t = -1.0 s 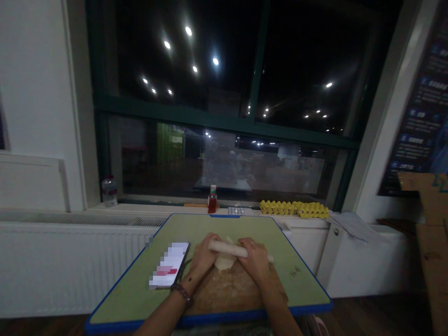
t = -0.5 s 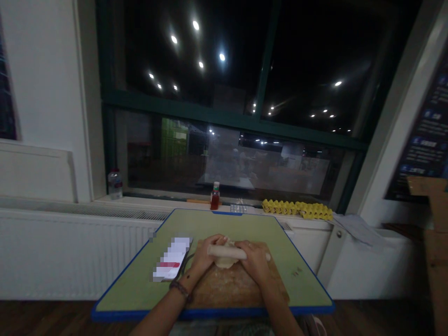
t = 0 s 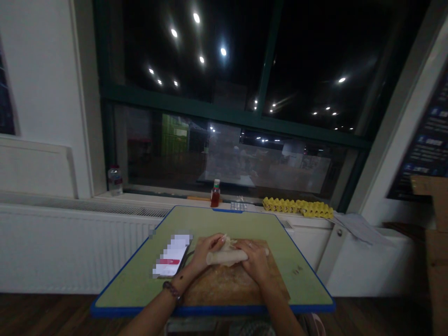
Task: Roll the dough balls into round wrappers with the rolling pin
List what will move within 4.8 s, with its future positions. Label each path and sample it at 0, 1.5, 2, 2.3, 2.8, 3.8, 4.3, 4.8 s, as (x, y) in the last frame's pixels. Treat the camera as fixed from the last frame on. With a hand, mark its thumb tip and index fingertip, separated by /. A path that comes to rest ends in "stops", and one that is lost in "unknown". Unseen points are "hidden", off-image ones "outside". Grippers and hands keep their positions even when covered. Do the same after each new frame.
wooden rolling pin: (238, 256) (239, 250) (238, 250) (238, 250) (247, 243) (249, 246) (250, 249) (241, 251)
flattened dough wrapper: (227, 253) hidden (226, 262) (228, 264) (232, 264) (239, 267) (237, 270) (237, 272)
right hand: (245, 255)/(234, 248) (241, 252)/(236, 247) (240, 252)/(233, 243) (240, 251)/(235, 244) (249, 246)/(245, 241) unknown

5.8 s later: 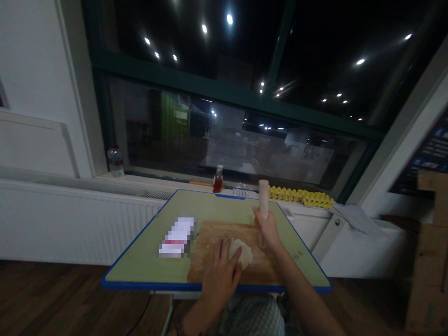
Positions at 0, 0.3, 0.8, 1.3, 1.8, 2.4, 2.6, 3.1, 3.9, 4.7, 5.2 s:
wooden rolling pin: (252, 224) (257, 216) (237, 218) (252, 210) (239, 216) (245, 213) (243, 215) (234, 214) (248, 213) (241, 212) (240, 212)

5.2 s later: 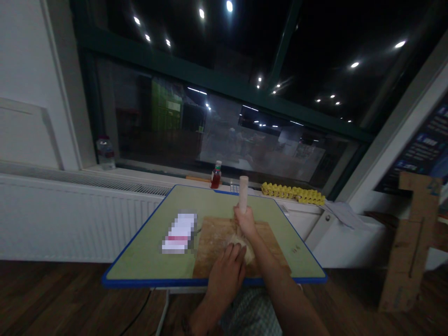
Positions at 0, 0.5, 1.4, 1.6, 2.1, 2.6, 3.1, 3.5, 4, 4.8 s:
wooden rolling pin: (242, 209) (243, 210) (237, 215) (231, 221) (235, 215) (237, 217) (240, 219) (214, 230) (227, 224) (214, 223)
left hand: (240, 265)/(245, 250) (240, 267)/(244, 254) (238, 266)/(243, 254) (238, 266)/(243, 253) (238, 267)/(243, 255) (238, 265)/(244, 254) (237, 267)/(243, 256) (237, 269)/(241, 263) (236, 268)/(242, 260) (238, 269)/(243, 259)
right hand: (236, 207)/(240, 212) (235, 211)/(238, 218) (228, 218)/(233, 223) (223, 225)/(229, 228) (223, 223)/(226, 227) unknown

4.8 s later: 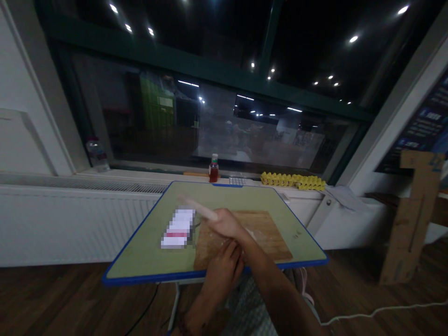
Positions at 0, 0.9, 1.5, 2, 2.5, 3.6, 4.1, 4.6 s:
wooden rolling pin: (211, 216) (233, 203) (219, 214) (245, 205) (244, 206) (235, 207) (234, 207) (239, 207)
right hand: (213, 218)/(217, 221) (224, 208)/(229, 213) (218, 216)/(223, 218) (234, 206)/(240, 211) (233, 206)/(239, 211) (228, 208)/(234, 214) stops

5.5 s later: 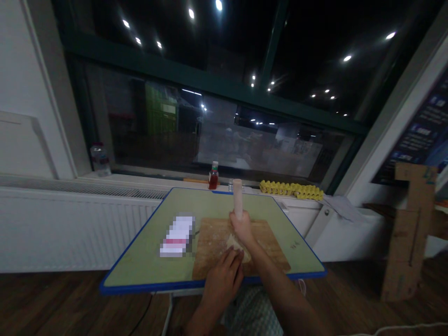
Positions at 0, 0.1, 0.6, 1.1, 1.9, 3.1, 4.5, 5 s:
wooden rolling pin: (239, 212) (236, 211) (263, 205) (261, 211) (264, 217) (250, 210) hidden (243, 219)
flattened dough wrapper: (239, 247) (238, 247) (243, 249) (240, 249) (242, 254) (245, 258) stops
left hand: (238, 268)/(244, 255) (238, 268)/(244, 255) (234, 248)/(238, 237) (229, 238)/(233, 237) (236, 241)/(238, 239) (236, 253)/(240, 247) (238, 254)/(241, 250) (237, 254)/(241, 252)
right hand: (231, 214)/(237, 219) (231, 213)/(236, 218) (252, 201)/(256, 207) (251, 209)/(254, 217) (255, 211)/(258, 221) (239, 211)/(242, 213) unknown

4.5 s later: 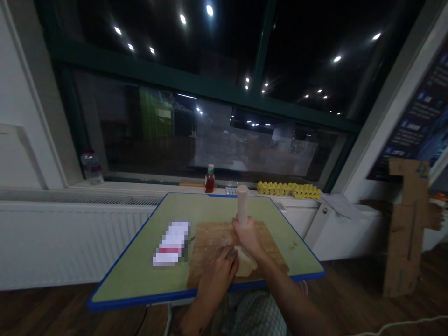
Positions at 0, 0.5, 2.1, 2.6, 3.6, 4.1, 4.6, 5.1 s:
wooden rolling pin: hidden (239, 221) (251, 216) (250, 216) (237, 218) (244, 213) (234, 221) (234, 223)
left hand: (235, 257)/(239, 253) (234, 257)/(239, 255) (234, 257)/(238, 253) (235, 257)/(238, 253) (234, 259)/(237, 257) (234, 259)/(237, 259) stops

